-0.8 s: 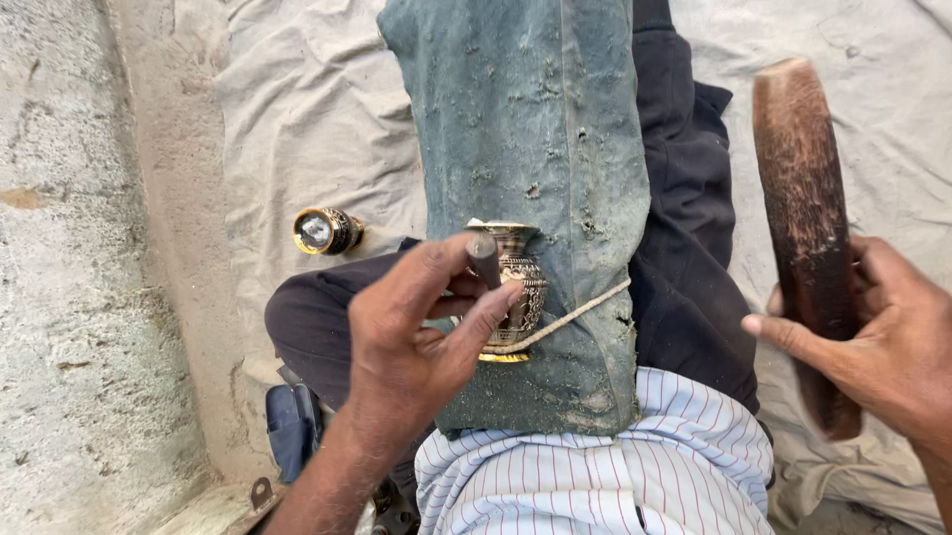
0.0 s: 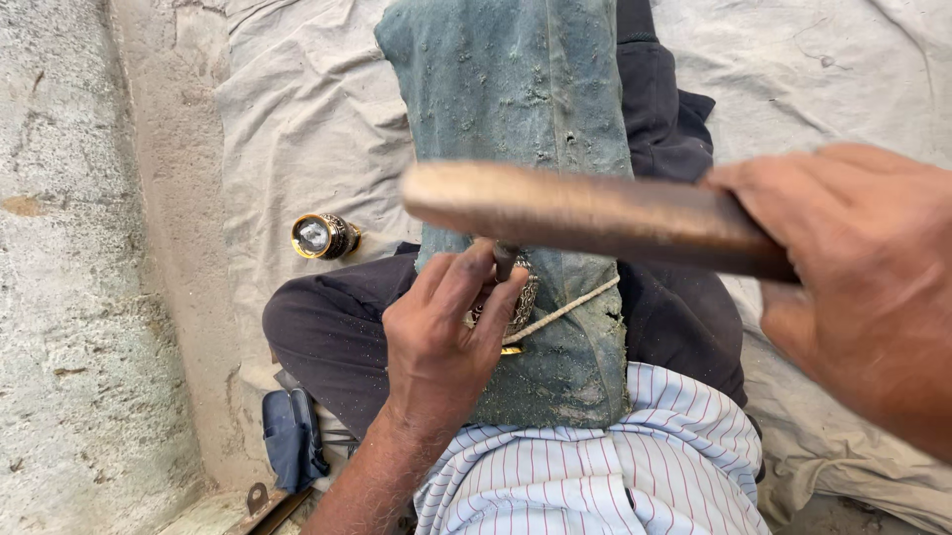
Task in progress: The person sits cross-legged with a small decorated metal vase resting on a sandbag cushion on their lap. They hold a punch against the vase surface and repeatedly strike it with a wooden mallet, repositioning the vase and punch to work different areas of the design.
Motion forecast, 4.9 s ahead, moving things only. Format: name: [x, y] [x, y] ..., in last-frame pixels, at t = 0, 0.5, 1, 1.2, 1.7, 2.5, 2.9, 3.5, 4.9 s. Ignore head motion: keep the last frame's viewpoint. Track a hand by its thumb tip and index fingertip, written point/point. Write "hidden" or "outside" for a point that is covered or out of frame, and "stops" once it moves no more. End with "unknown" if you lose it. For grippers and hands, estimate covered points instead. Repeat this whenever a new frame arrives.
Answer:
dark metal punch: [504, 262] [512, 242] [341, 272] [338, 326] [483, 287] [532, 311] [539, 301] [550, 295] [528, 281]
wooden mallet stick: [625, 218] [625, 181] [746, 211] [713, 283] [849, 299] [803, 341] [800, 340] [803, 331] outside
left hand: [520, 276]/[500, 245] [527, 271]/[509, 227] [375, 298]/[356, 281] [353, 330]/[333, 312] [485, 323]/[482, 269] [515, 330]/[541, 280] [521, 330]/[542, 275] [525, 329]/[551, 275] [513, 313]/[527, 255]
right hand: [755, 265]/[732, 190] [761, 249]/[732, 182] [707, 305]/[724, 255] [689, 352]/[696, 302] [736, 394]/[791, 302] [815, 413]/[850, 357] [806, 425]/[848, 387] [808, 414]/[840, 368] [882, 384]/[917, 340]

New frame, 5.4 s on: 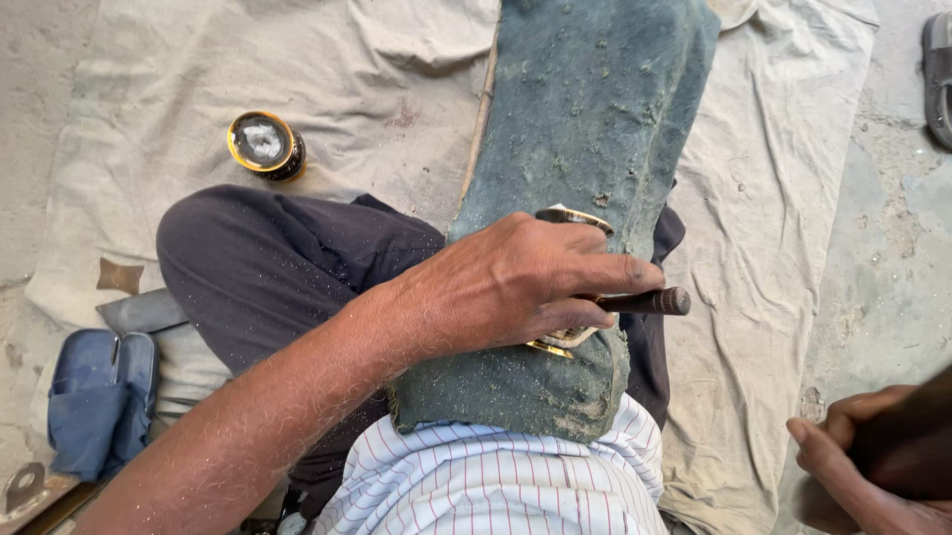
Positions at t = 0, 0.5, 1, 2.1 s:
dark metal punch: [643, 302] [640, 305] [637, 305] [570, 263]
wooden mallet stick: [907, 446] [893, 403] [799, 398] [832, 188]
left hand: [602, 328]/[658, 277] [600, 329]/[658, 276] [603, 329]/[657, 277] [587, 297]/[577, 254]
right hand: [777, 436]/[810, 416] [776, 440]/[815, 424] [759, 442]/[796, 417] [789, 332]/[810, 304]

